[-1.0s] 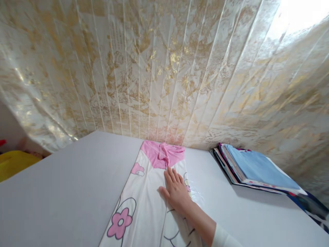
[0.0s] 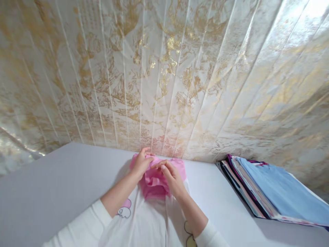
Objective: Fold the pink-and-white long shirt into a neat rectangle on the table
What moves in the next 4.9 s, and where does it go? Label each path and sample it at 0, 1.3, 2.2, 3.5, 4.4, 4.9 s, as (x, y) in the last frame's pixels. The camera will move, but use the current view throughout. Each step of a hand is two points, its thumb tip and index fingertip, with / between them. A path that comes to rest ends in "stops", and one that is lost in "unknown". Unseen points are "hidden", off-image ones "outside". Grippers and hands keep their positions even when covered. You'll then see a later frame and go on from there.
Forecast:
pink-and-white long shirt: (154, 207) (156, 208) (159, 207) (161, 193) (157, 208) (155, 207)
left hand: (153, 158)/(151, 148) (146, 164)/(153, 157) (147, 194)/(154, 194) (169, 223)/(175, 227) (145, 189)/(149, 179) (140, 190)/(150, 184)
right hand: (163, 165)/(158, 168) (171, 167)/(167, 164) (160, 173)/(161, 163) (166, 171)/(170, 160) (156, 177)/(159, 166) (153, 182)/(158, 166)

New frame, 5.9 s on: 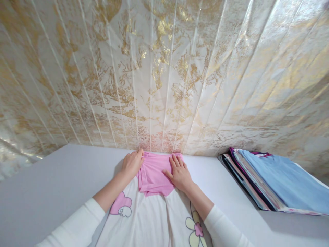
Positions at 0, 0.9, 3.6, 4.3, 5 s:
pink-and-white long shirt: (155, 206) (153, 218) outside (153, 236) (154, 225)
left hand: (142, 157)/(143, 156) (155, 180)/(157, 168) unknown
right hand: (163, 170)/(171, 158) (169, 171)/(171, 160) outside (198, 214)/(190, 199) outside

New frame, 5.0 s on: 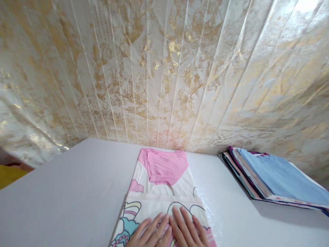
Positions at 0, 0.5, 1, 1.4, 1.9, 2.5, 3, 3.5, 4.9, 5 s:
pink-and-white long shirt: (162, 199) (166, 206) (161, 195) (163, 197) (163, 197) (163, 198) (163, 196) (163, 195) stops
right hand: (175, 233)/(168, 216) (200, 200)/(191, 191) (192, 160)/(186, 160) (191, 157)/(188, 159) (194, 161)/(188, 162) (192, 157)/(189, 159) (185, 158)/(184, 158) (170, 184)/(164, 173) (158, 203)/(163, 177) (158, 203)/(163, 178)

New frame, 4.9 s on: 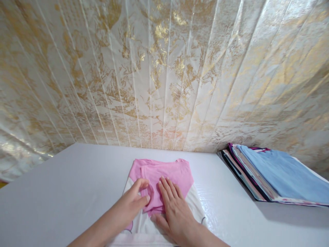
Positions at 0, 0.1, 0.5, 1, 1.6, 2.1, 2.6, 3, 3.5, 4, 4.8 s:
pink-and-white long shirt: (156, 206) (156, 206) (156, 205) (158, 204) (159, 204) (155, 205) (154, 203) (151, 199) (155, 190) (149, 202) (158, 206)
left hand: (152, 194)/(150, 185) (152, 189)/(150, 180) (148, 192)/(147, 191) (154, 195)/(154, 189) (154, 191)/(157, 172) (133, 185)/(143, 169) (140, 165)/(142, 168) (140, 166)/(146, 167) (140, 168)/(144, 172) (142, 169)/(154, 165) (152, 180)/(155, 168)
right hand: (151, 218)/(157, 184) (151, 218)/(157, 185) (152, 217)/(158, 184) (153, 216)/(158, 184) (156, 215)/(160, 184) (153, 218)/(157, 185) (153, 219)/(152, 188) (151, 225)/(143, 206) (146, 210)/(141, 211) (156, 196)/(147, 195) (161, 189)/(164, 170)

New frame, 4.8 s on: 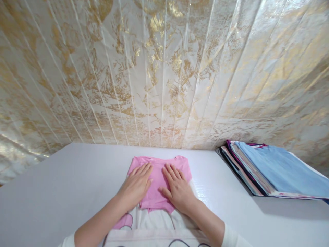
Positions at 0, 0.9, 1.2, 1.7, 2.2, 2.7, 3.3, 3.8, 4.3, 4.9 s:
pink-and-white long shirt: (157, 204) (155, 204) (156, 204) (156, 204) (157, 204) (156, 204) (164, 201) (162, 196) (161, 197) (156, 198)
left hand: (151, 179)/(153, 167) (141, 164)/(141, 169) (140, 163)/(140, 165) (140, 163)/(141, 168) (141, 162)/(141, 167) (145, 164)/(149, 165) (163, 194)/(153, 169) (163, 197)/(155, 173) (163, 198)/(154, 175) (154, 185)/(148, 166)
right hand: (160, 187)/(163, 168) (160, 189)/(163, 169) (159, 191)/(163, 169) (159, 190)/(163, 169) (159, 190)/(164, 169) (166, 178)/(166, 166) (169, 173)/(173, 159) (162, 163)/(158, 158) (153, 160)/(153, 162) (158, 176)/(153, 165)

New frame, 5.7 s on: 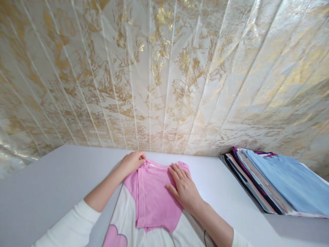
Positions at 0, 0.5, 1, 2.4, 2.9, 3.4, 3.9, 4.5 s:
pink-and-white long shirt: (157, 209) (157, 209) (164, 211) outside outside outside (156, 212) (160, 212)
left hand: (143, 161)/(145, 163) (138, 162)/(138, 165) (159, 210)/(164, 187) outside unknown
right hand: (166, 185)/(168, 169) (166, 186)/(170, 169) (166, 195)/(168, 175) outside/(197, 242) unknown

